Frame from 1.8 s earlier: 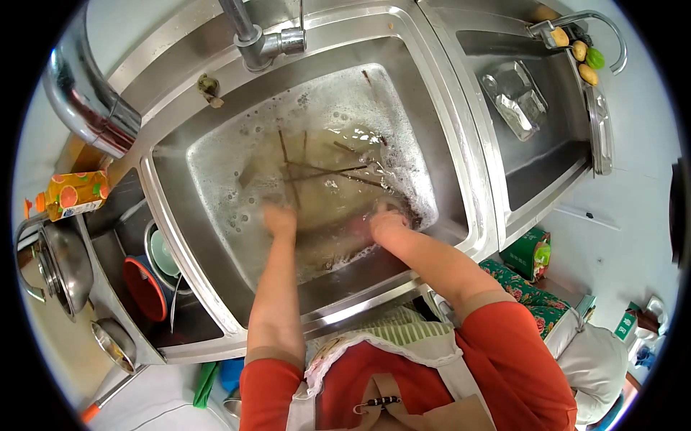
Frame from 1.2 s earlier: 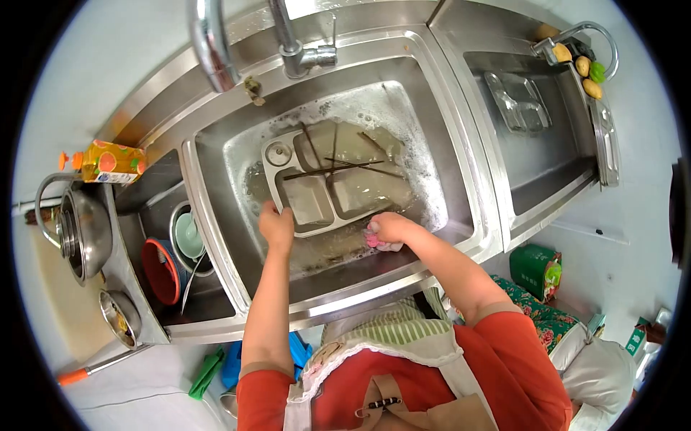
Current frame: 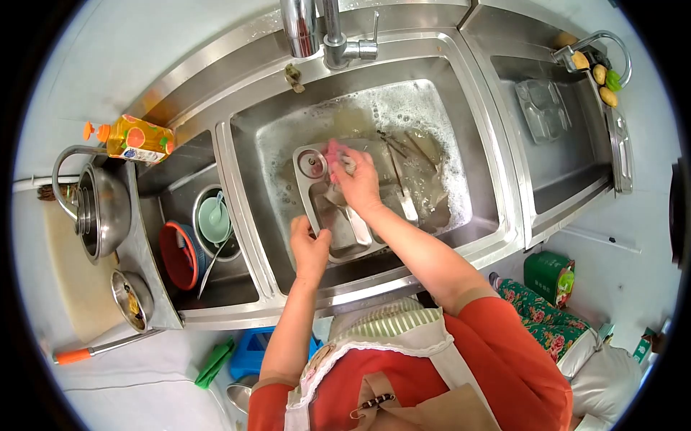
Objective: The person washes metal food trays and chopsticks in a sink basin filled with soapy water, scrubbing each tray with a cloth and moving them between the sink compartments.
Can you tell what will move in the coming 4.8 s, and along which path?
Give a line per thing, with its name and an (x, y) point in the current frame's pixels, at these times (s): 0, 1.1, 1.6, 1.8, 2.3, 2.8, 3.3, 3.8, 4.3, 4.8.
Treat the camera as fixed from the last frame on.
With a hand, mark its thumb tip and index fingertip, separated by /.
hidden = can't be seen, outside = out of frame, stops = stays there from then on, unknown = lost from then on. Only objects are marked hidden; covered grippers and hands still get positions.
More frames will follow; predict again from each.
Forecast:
steel compartment food tray: (354, 197) (301, 190) (362, 235) (340, 220) (292, 210) (304, 203) (332, 196) (326, 178) (311, 192) (298, 195)
pink and white dishcloth: (338, 158) (346, 190) (363, 192) (369, 193) (382, 195) (365, 183) (314, 158) (298, 197) (369, 120) (381, 153)
left hand: (320, 227)/(319, 219) (259, 260)/(254, 242) (314, 313)/(307, 321) (269, 286)/(240, 270) (223, 272)/(237, 245) (239, 242)/(257, 218) (265, 219)/(289, 199) (255, 195)/(285, 178) (235, 230)/(259, 202) (218, 247)/(234, 218)
right hand: (319, 174)/(322, 155) (375, 196)/(369, 175) (421, 147)/(402, 153) (412, 157)/(397, 158) (388, 175)/(391, 171) (362, 208)/(361, 184) (338, 173)/(323, 151) (312, 238)/(294, 220) (361, 140)/(369, 118) (368, 186)/(378, 162)

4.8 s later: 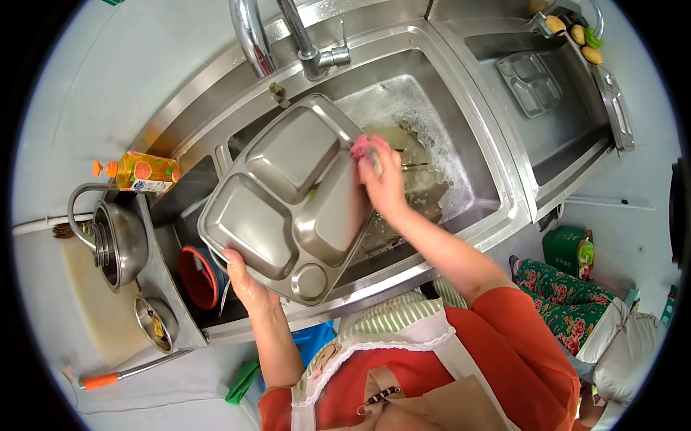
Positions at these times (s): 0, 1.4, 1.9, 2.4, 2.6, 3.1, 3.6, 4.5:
steel compartment food tray: (289, 199) (354, 233) (360, 196) (381, 189) (381, 171) (484, 113) (541, 105) (532, 92)
pink and white dishcloth: (368, 151) hidden hidden hidden hidden hidden (363, 168) (367, 168)
left hand: (223, 253)/(236, 228) (336, 304)/(352, 286) (305, 235)/(301, 222) (313, 243)/(315, 230) (326, 260)/(327, 253) (469, 187)/(456, 163) (337, 203)/(324, 200) (319, 190)/(315, 184)
right hand: (355, 182)/(360, 159) (419, 173)/(407, 173) (400, 190)/(398, 185) (424, 195)/(418, 194) (416, 198)/(420, 212) (537, 170)/(531, 163) (561, 129)/(554, 123) (385, 178)/(382, 170)

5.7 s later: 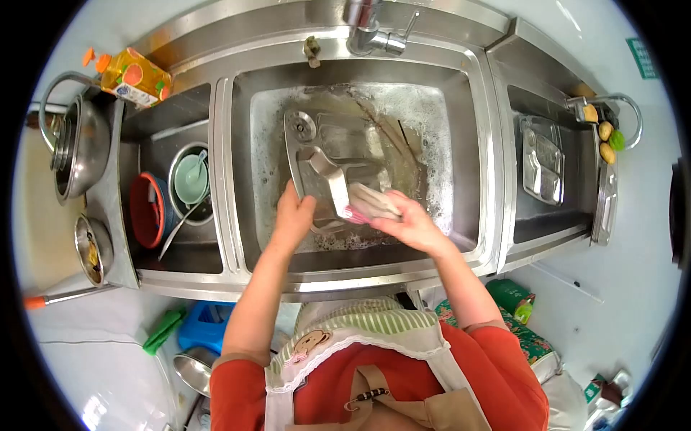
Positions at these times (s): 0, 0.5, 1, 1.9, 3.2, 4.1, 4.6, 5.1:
steel compartment food tray: (337, 167) (348, 192) (318, 183) (311, 158) (296, 189) (320, 213) (343, 198) (313, 174)
pink and white dishcloth: (367, 205) (320, 169) (373, 131) (353, 172) (378, 174) (356, 122) (310, 145) (329, 193)
left hand: (308, 197)/(307, 180) (311, 220)/(309, 185) (276, 233)/(274, 200) (263, 225)/(257, 193) (248, 220)/(257, 204) (263, 229)/(275, 209) (279, 188)/(301, 183) (233, 192)/(259, 173)
right hand: (374, 224)/(370, 203) (311, 186)/(322, 160) (355, 146)/(369, 129) (352, 188)/(357, 173) (373, 190)/(373, 176) (365, 141)/(372, 127) (305, 194)/(313, 161) (339, 214)/(336, 187)

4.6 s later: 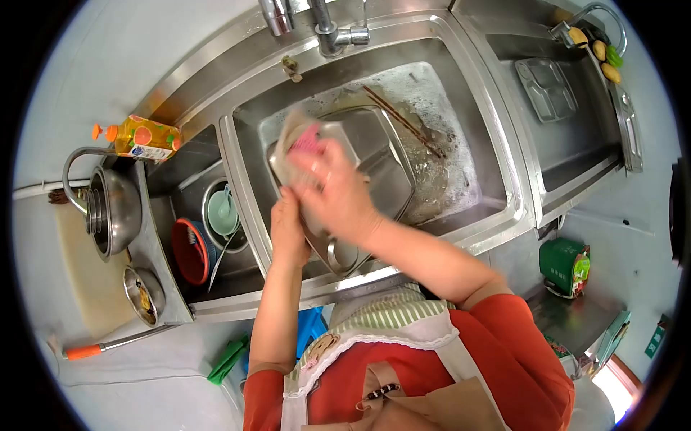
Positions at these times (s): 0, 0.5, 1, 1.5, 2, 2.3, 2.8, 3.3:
steel compartment food tray: (345, 185) (311, 170) (373, 208) (370, 173) (349, 165) (336, 175) (373, 170) (556, 87)
pink and white dishcloth: (300, 145) (335, 186) (387, 186) (416, 187) (399, 199) (400, 213) (440, 206) (439, 196)
left hand: (283, 190)/(305, 182) (243, 203)/(265, 183) (349, 267)/(369, 248) (339, 221)/(346, 198) (322, 209)/(317, 204) (305, 210)/(303, 208) (305, 266)/(290, 245) (531, 149)/(507, 115)
right hand: (302, 187)/(301, 157) (347, 200)/(334, 175) (450, 146)/(428, 151) (406, 168)/(407, 171) (389, 183)/(391, 189) (385, 199)/(392, 207) (419, 220)/(423, 210) (433, 219)/(433, 210)

